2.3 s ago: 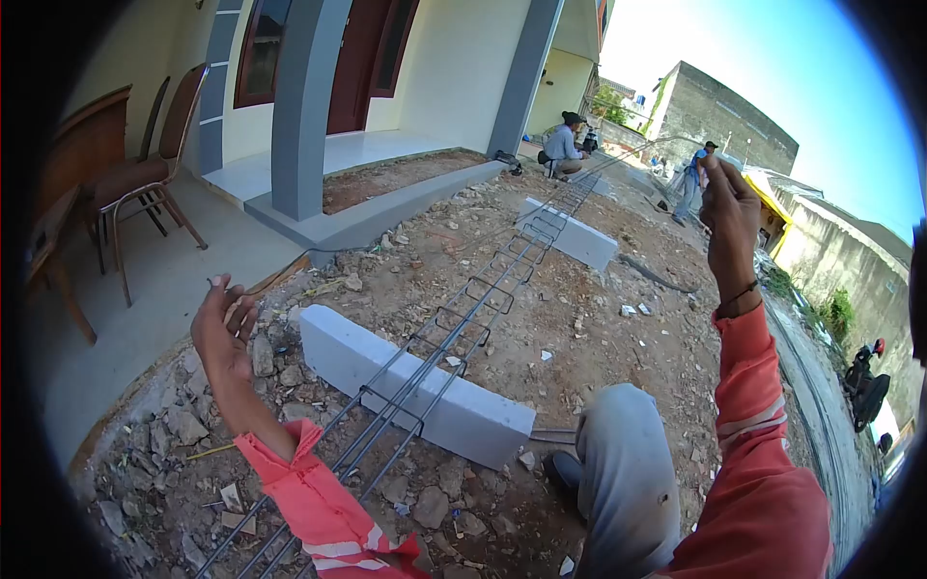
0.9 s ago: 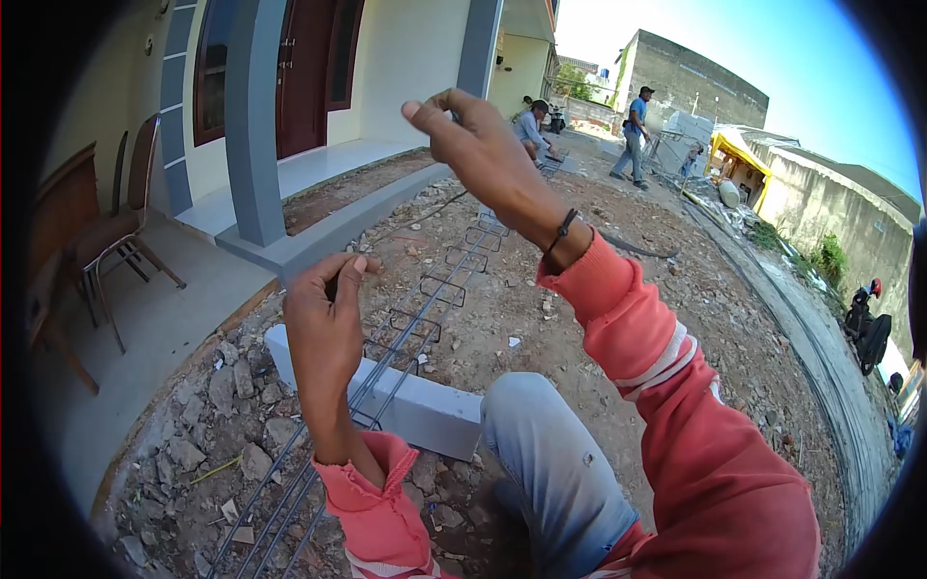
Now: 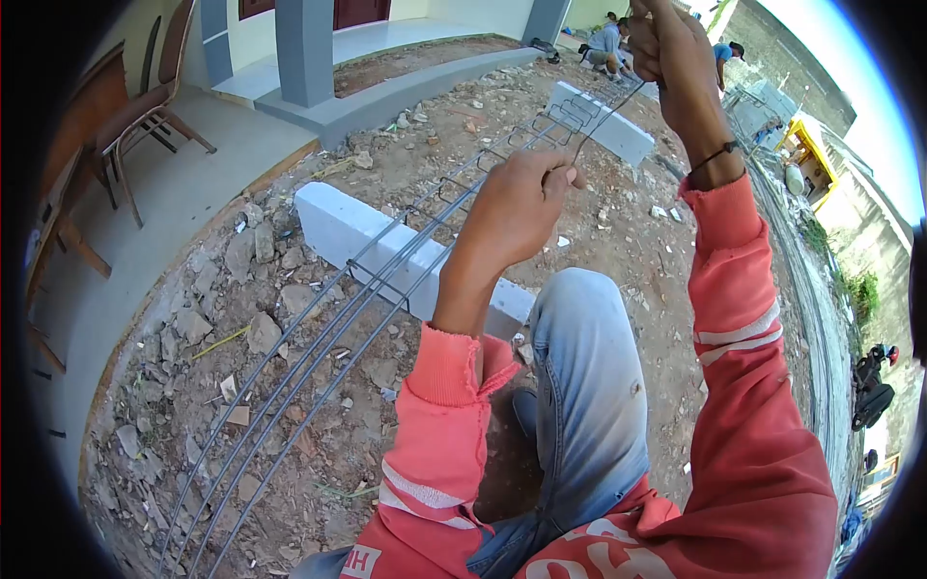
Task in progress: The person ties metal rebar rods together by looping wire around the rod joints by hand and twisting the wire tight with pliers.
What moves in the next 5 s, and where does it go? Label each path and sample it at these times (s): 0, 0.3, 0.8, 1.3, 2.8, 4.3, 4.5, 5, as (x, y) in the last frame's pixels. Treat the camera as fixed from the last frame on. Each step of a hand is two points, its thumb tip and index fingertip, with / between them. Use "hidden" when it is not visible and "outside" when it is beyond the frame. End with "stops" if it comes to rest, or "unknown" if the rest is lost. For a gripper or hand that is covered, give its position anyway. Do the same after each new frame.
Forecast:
thin tie wire: (605, 116) (510, 160) (550, 136) (506, 264) (412, 317) (398, 281) (401, 267) (401, 283)
left hand: (568, 168)/(572, 173) (489, 166)/(485, 176) (534, 169)/(531, 190) (457, 246)/(445, 226) (405, 293)/(386, 302) (407, 300)/(394, 295) stops
right hand: outside/(655, 17) (542, 187)/(569, 158) (577, 47)/(562, 59) (490, 289)/(488, 285) (431, 330)/(415, 326) (392, 274)/(394, 250) (403, 276)/(405, 249) (396, 279)/(389, 272)

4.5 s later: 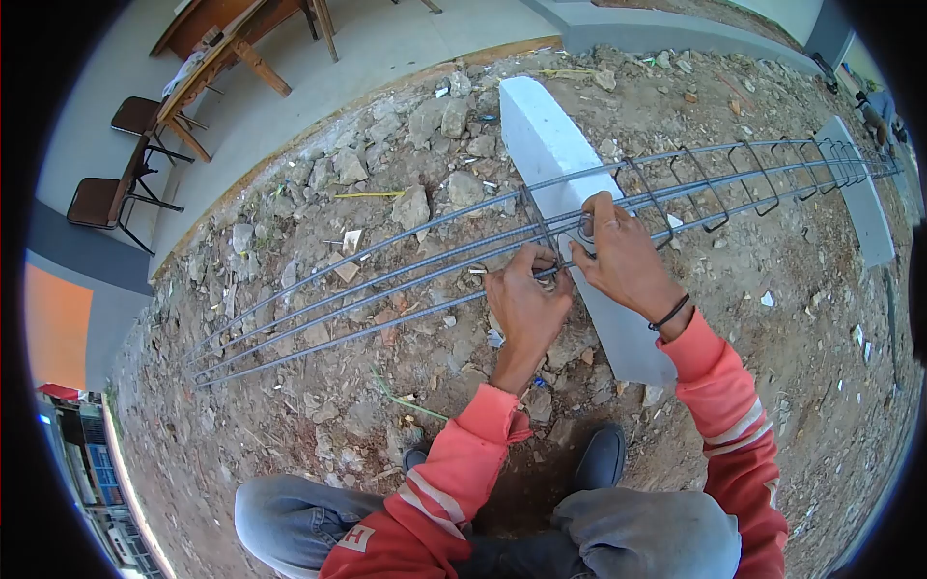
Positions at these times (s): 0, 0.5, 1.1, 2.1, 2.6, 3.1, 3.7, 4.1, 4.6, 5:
thin tie wire: (577, 232) (565, 252) (562, 245) (573, 257) (565, 259) (567, 266) (647, 349) (601, 261) (586, 290) (577, 281)
left hand: (561, 273)/(550, 261) (559, 274)/(549, 263) (559, 272)/(549, 263) (558, 275)/(550, 245) (559, 273)/(548, 252) (559, 272)/(546, 262) (555, 294)/(561, 277) (567, 287)/(558, 272) (548, 274)/(524, 271) (584, 250)/(559, 261)
right hand: (574, 244)/(593, 213) (560, 245)/(557, 231) (575, 242)/(582, 231) (580, 273)/(572, 274) (584, 368)/(601, 337) (576, 281)/(584, 254) (565, 323)/(561, 313) (602, 249)/(607, 252) (597, 315)/(606, 296) (566, 306)/(578, 288)

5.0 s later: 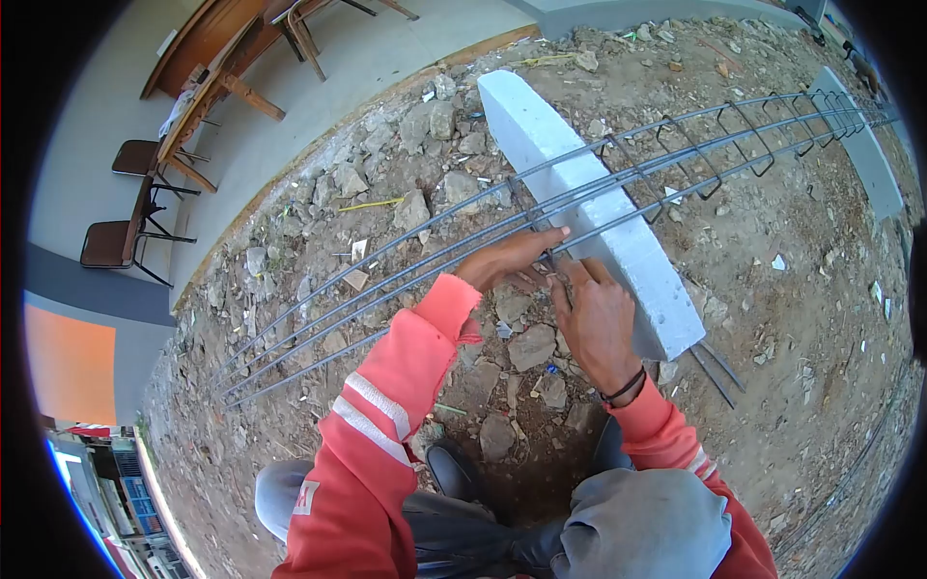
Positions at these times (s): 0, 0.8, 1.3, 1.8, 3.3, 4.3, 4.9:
long-handled metal pliers: (717, 372) (724, 360) (657, 335) (574, 326) (576, 329) (583, 306) (576, 323)
left hand: (572, 232)/(554, 246) (573, 233)/(566, 252) (578, 238)/(570, 260) (579, 234)/(569, 256) (573, 232)/(568, 241) (561, 230)/(564, 248) (556, 230)/(558, 250)
right hand: (557, 289)/(568, 271) (717, 371)/(731, 353) (680, 413)/(664, 404) (603, 392)/(597, 349) (567, 381)/(575, 362) (609, 365)/(610, 351) (562, 383)/(581, 356)

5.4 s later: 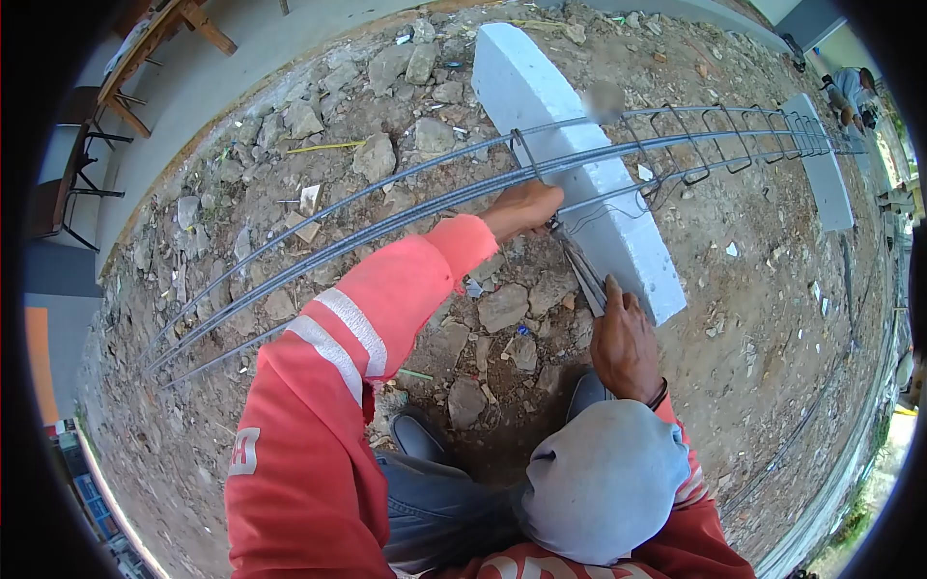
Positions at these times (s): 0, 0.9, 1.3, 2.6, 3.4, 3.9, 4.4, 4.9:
long-handled metal pliers: (581, 271) (697, 270) (670, 163) (580, 261) (632, 219) (580, 265) (563, 268) (570, 298)
left hand: (553, 196)/(548, 213) (551, 201)/(554, 207) (558, 196)/(562, 205) (556, 201)/(556, 220) (558, 188)/(553, 211) (552, 196)/(550, 210) (548, 192)/(537, 206) (540, 180)/(533, 198)
right hand: (608, 320)/(616, 280) (684, 298)/(676, 273) (657, 203)/(673, 208) (592, 295)/(599, 279) (632, 231)/(651, 224) (587, 306)/(600, 288) (554, 294)/(567, 305) (568, 344)/(552, 338)

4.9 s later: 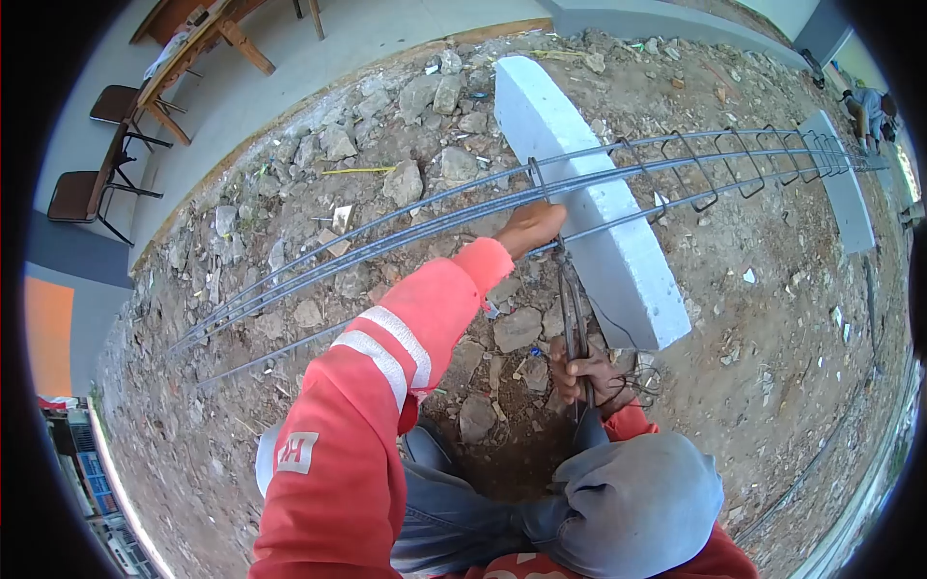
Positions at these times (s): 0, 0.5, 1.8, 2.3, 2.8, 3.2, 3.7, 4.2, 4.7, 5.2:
thin tie wire: (616, 330) (616, 330) (616, 330) (550, 260) (570, 300) (531, 307) (527, 322) (617, 271) (786, 179) (767, 190)
long-handled metal pliers: (572, 318) (574, 307) (580, 328) (585, 326) (587, 340) (559, 365) (519, 391) stops
left hand: (552, 208)/(547, 225) (556, 217)/(554, 226) (563, 213)/(566, 227) (572, 210)/(565, 232) (577, 305)/(541, 304) (518, 307)/(512, 300) (514, 314)/(510, 310) (627, 256)/(624, 251) (763, 148)/(739, 128) (703, 216)/(684, 125)
right hand: (569, 362)/(556, 357) (566, 357)/(580, 346) (579, 379)/(560, 355) (614, 366)/(561, 367) (563, 371)/(539, 388) (519, 413)/(505, 426) (535, 354)/(540, 344) (606, 296)/(587, 311) (808, 198)/(813, 240) (775, 189)/(778, 192)

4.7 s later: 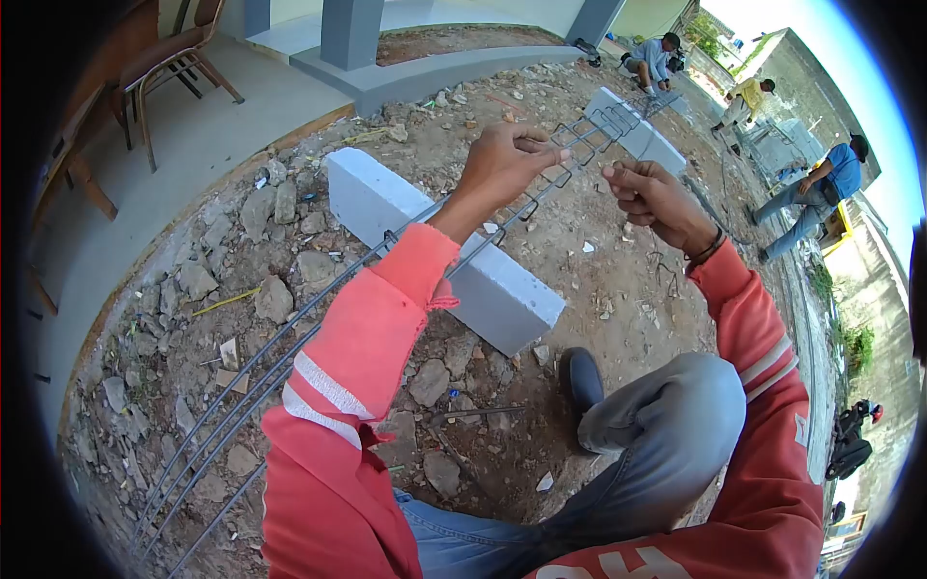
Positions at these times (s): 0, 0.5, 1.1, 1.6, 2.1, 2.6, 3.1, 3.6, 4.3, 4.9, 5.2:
thin tie wire: (587, 162) (581, 172) (576, 164) (578, 165) (577, 171) (569, 172) (594, 171) (606, 191) (572, 202) (577, 174) (583, 171)
left hand: (566, 153)/(544, 146) (534, 219)/(495, 159) (535, 209)/(512, 152) (502, 169)/(487, 152) (482, 173)/(477, 170) (543, 202)/(531, 189) (592, 173)/(578, 164) (599, 169)/(604, 172) (579, 171)/(569, 166) (567, 173)/(551, 175) (575, 172)/(557, 172)
right hand: (606, 167)/(621, 189) (580, 172)/(583, 172) (564, 166)/(566, 172) (572, 164)/(569, 168) (572, 166)/(570, 171) (571, 165)/(566, 168) (598, 167)/(601, 184) (615, 191)/(611, 195) (584, 208)/(579, 211) (568, 186)/(564, 188) (570, 182)/(570, 185)

